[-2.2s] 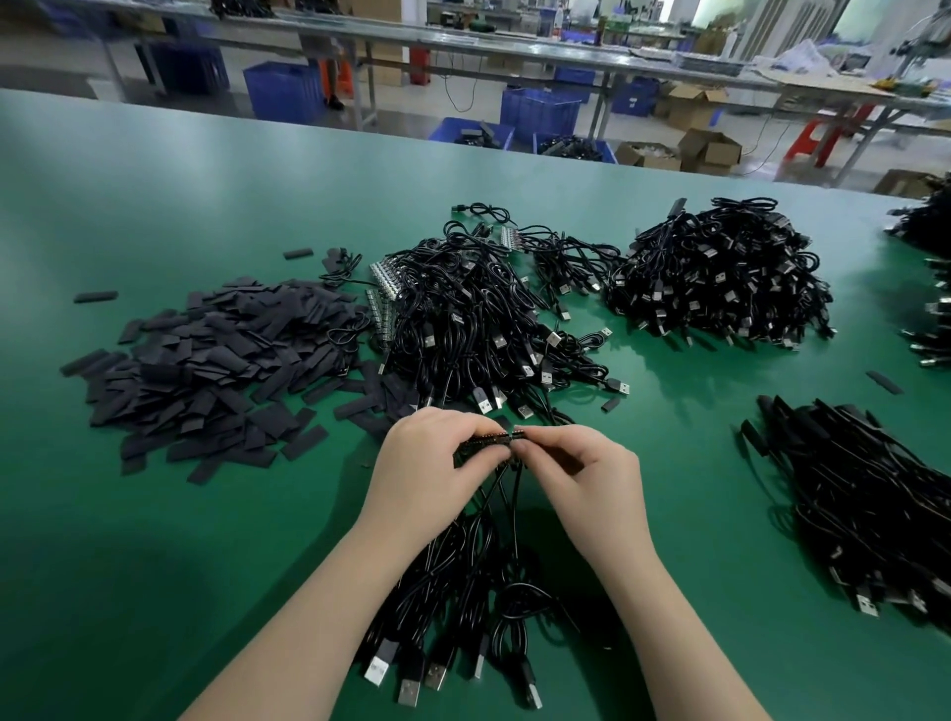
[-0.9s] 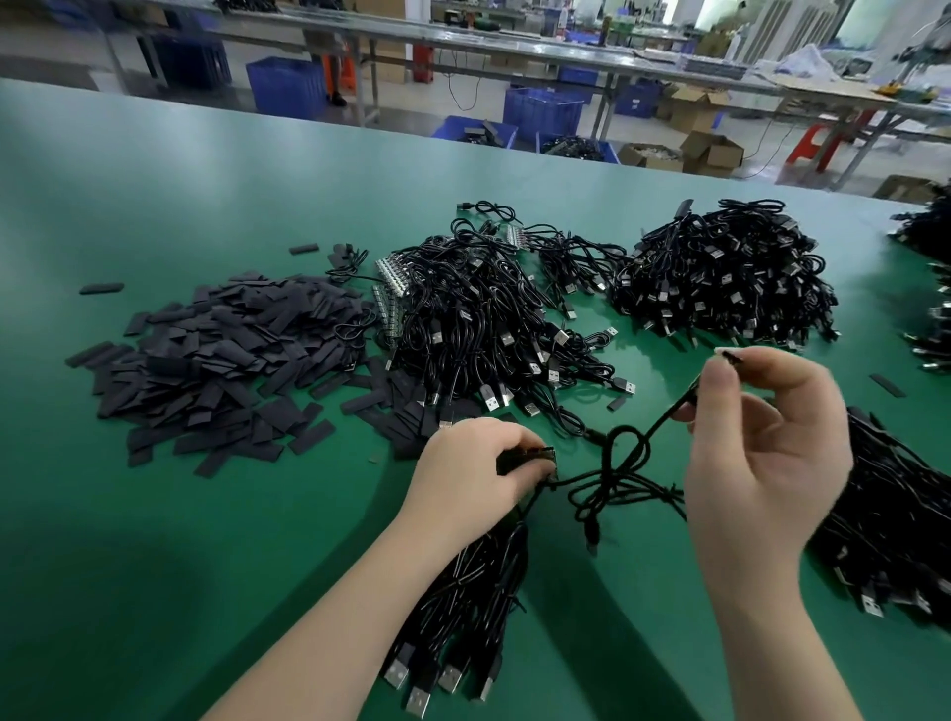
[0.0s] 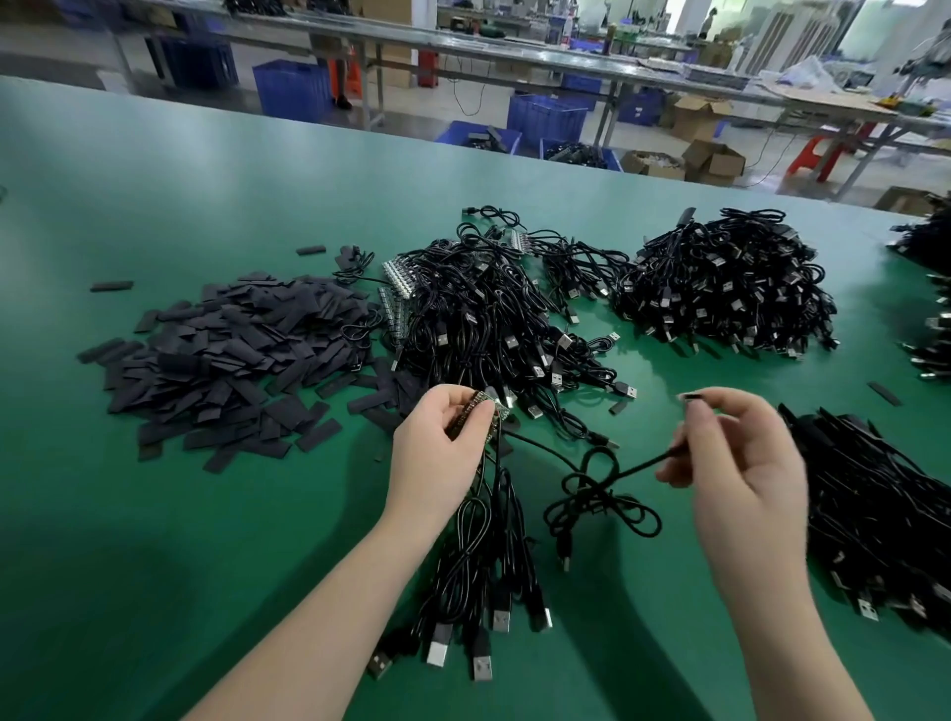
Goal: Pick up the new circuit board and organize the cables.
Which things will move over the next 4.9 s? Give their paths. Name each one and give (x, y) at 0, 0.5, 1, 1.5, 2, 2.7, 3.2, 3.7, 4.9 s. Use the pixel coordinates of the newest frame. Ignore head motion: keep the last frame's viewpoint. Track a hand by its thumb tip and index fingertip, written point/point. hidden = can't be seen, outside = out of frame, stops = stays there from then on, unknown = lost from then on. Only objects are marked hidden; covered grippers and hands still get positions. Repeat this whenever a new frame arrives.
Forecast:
green circuit board with bunch of black USB cables: (478, 543) (487, 559) (484, 552) (482, 554) (484, 557) (494, 571) (497, 573) (490, 583) (492, 585)
coiled black USB cable with small board: (599, 498) (576, 525) (600, 542) (580, 541) (679, 584) (738, 501) (646, 540) (589, 486) hidden
coiled black USB cable with small board: hidden hidden hidden hidden (627, 520) (633, 561) (613, 551) (617, 568) (593, 548)
left hand: (490, 398)/(487, 400) (523, 415)/(519, 414) (508, 407)/(502, 402) (507, 411)/(501, 406) (505, 422)/(504, 410) (532, 441)/(533, 430) (535, 434)/(535, 422) (533, 397)/(559, 402) unknown
right hand: (694, 405)/(681, 411) (560, 440)/(550, 441) (620, 477)/(614, 500) (534, 546)/(569, 502) (722, 619)/(672, 591) (770, 532)/(756, 520) (659, 543)/(636, 517) (616, 507)/(606, 481) (297, 414)/(257, 379)

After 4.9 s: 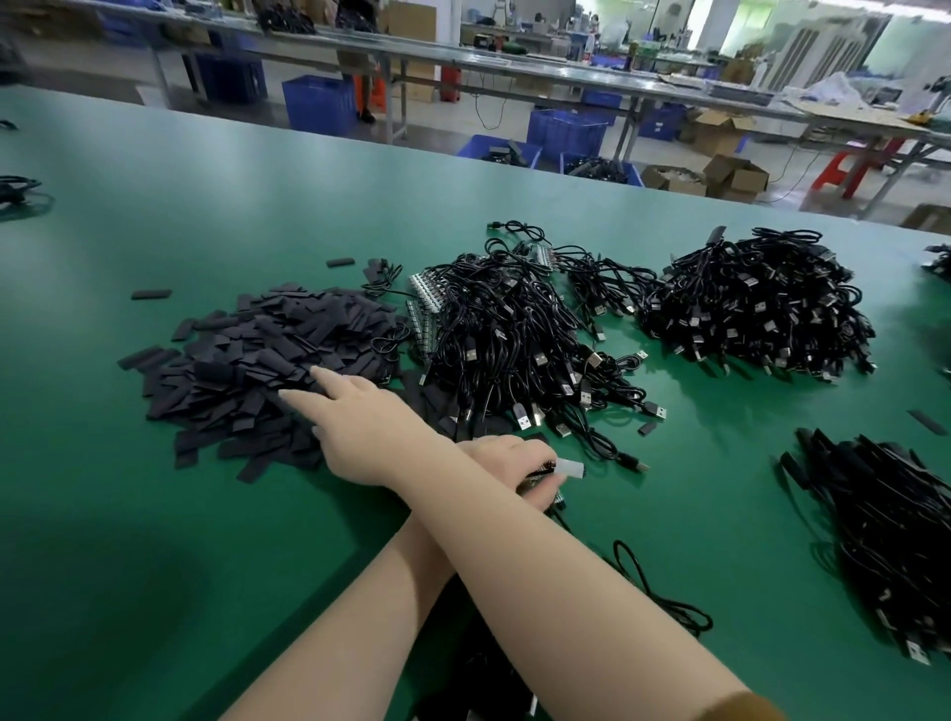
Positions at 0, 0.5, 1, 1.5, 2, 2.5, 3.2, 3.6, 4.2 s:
coiled black USB cable with small board: hidden hidden (411, 491) (419, 491) (430, 490) (417, 483) (423, 485) stops
flat black sleeve: hidden hidden (564, 370) (602, 463) (596, 471) (581, 455) (600, 454) stops
right hand: (327, 427)/(289, 390) (368, 423)/(348, 423) (564, 377)/(570, 352) (610, 452)/(615, 430) (601, 460)/(617, 472) (571, 464)/(583, 433) (604, 455)/(613, 460) (594, 458)/(609, 446) (592, 462)/(605, 453)

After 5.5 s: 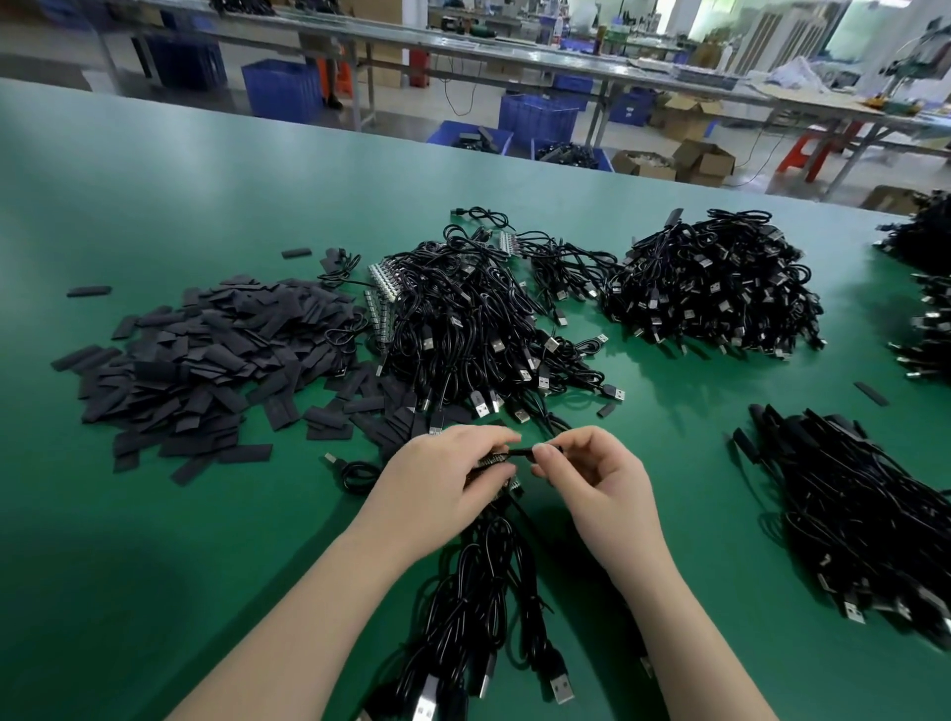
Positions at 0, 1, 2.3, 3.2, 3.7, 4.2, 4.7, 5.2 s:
coiled black USB cable with small board: (363, 477) (501, 463) (375, 476) (483, 471) (369, 485) (483, 467) (496, 464) (741, 435)
flat black sleeve: (532, 453) (555, 450) (552, 441) (551, 438) (539, 440) (557, 429) (605, 422) (822, 306)
left hand: (514, 464)/(523, 427) (529, 474)/(527, 443) (523, 451)/(521, 440) (525, 455)/(527, 442) (519, 451)/(520, 447) (529, 459)/(525, 435) (497, 460)/(518, 443) (477, 416)/(470, 357)
right hand: (535, 449)/(544, 458) (565, 434)/(565, 434) (536, 448)/(546, 426) (538, 444)/(557, 418) (534, 445)/(550, 394) (539, 441)/(541, 452) (534, 444)/(530, 440) (753, 358)/(725, 369)

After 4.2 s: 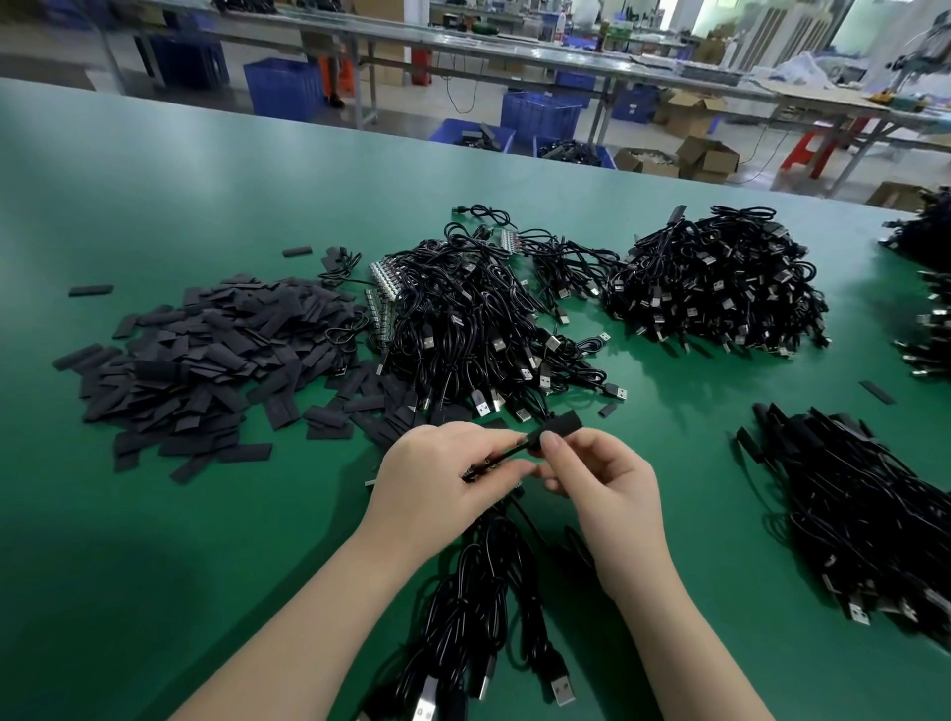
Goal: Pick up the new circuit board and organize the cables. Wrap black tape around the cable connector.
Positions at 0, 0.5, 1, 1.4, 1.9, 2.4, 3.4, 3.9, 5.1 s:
green circuit board with bunch of black USB cables: (480, 593) (480, 593) (480, 593) (486, 588) (478, 584) (460, 563) (458, 558) (455, 570) (471, 590)
coiled black USB cable with small board: (483, 467) (496, 464) (745, 435) (762, 480) (799, 534) stops
flat black sleeve: (556, 430) (606, 422) (828, 303) (746, 449) (753, 451) stops
coiled black USB cable with small board: (580, 553) (580, 553) (580, 553) (619, 594) (619, 595) (524, 518) (556, 480) (525, 439) (615, 491)
left hand: (530, 458)/(526, 435) (497, 460)/(519, 443) (477, 415)/(470, 356) (508, 454)/(503, 430) (503, 461)/(505, 446) (477, 424)/(478, 414) (476, 417)/(480, 405) (499, 444)/(506, 425) (520, 456)/(522, 433)
right hand: (540, 441)/(541, 451) (535, 444)/(531, 440) (757, 357)/(728, 367) (759, 500)/(752, 473) (533, 483)/(540, 469) (483, 485)/(493, 503) (506, 516)/(504, 536) (516, 443)/(508, 431) (623, 408)/(622, 402)

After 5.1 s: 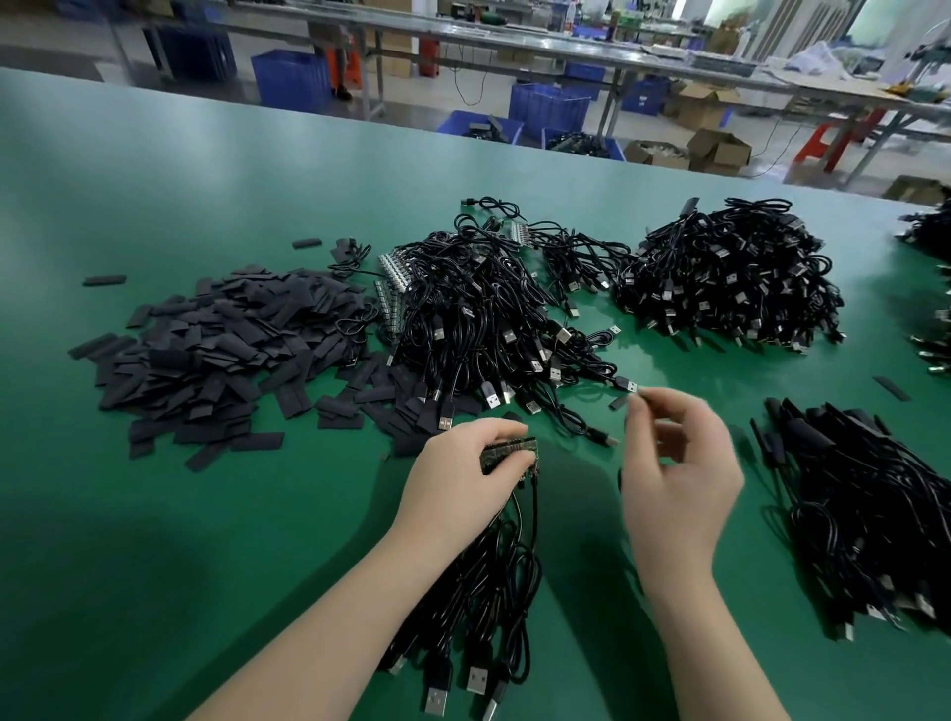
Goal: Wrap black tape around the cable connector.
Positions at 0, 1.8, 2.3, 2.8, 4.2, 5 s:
green circuit board with bunch of black USB cables: (483, 580) (486, 610) stops
coiled black USB cable with small board: (629, 483) hidden hidden (369, 501) stops
flat black sleeve: hidden hidden hidden (531, 383) (544, 452) (548, 450)
right hand: (636, 401)/(635, 395) (365, 441)/(342, 432) (370, 432)/(355, 425) (550, 376)/(538, 354) (539, 463)/(544, 426) (537, 460)/(545, 435)

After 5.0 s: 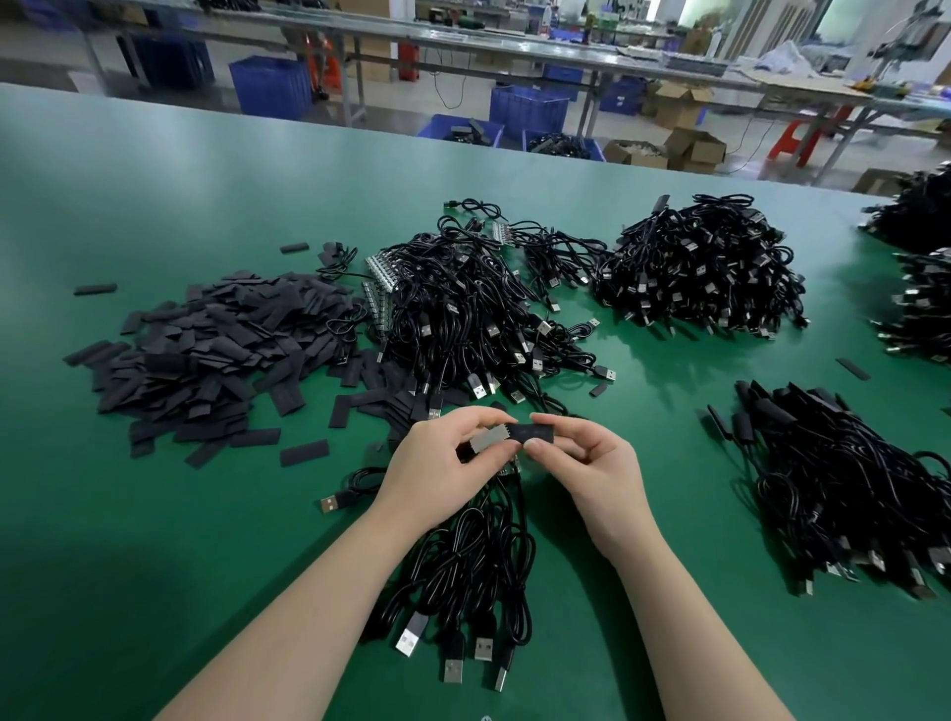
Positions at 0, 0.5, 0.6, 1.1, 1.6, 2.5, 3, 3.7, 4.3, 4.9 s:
flat black sleeve: (530, 433) (527, 436) (531, 433) (537, 426) (547, 426) (532, 424) (536, 424) (557, 416) (543, 420) (538, 423)
left hand: (518, 443)/(523, 417) (514, 440)/(512, 434) (513, 437)/(511, 438) (515, 435)/(519, 421) (505, 435)/(515, 420) (499, 421)/(512, 414) (509, 431)/(523, 413) (505, 429)/(520, 415) (507, 433)/(516, 410) (509, 440)/(529, 412)
right hand: (521, 443)/(527, 418) (518, 440)/(522, 429) (523, 441)/(521, 425) (523, 430)/(527, 422) (541, 422)/(544, 408) (521, 430)/(521, 420) (517, 436)/(521, 414) (545, 416)/(543, 419) (532, 431)/(538, 415) (528, 430)/(531, 418)

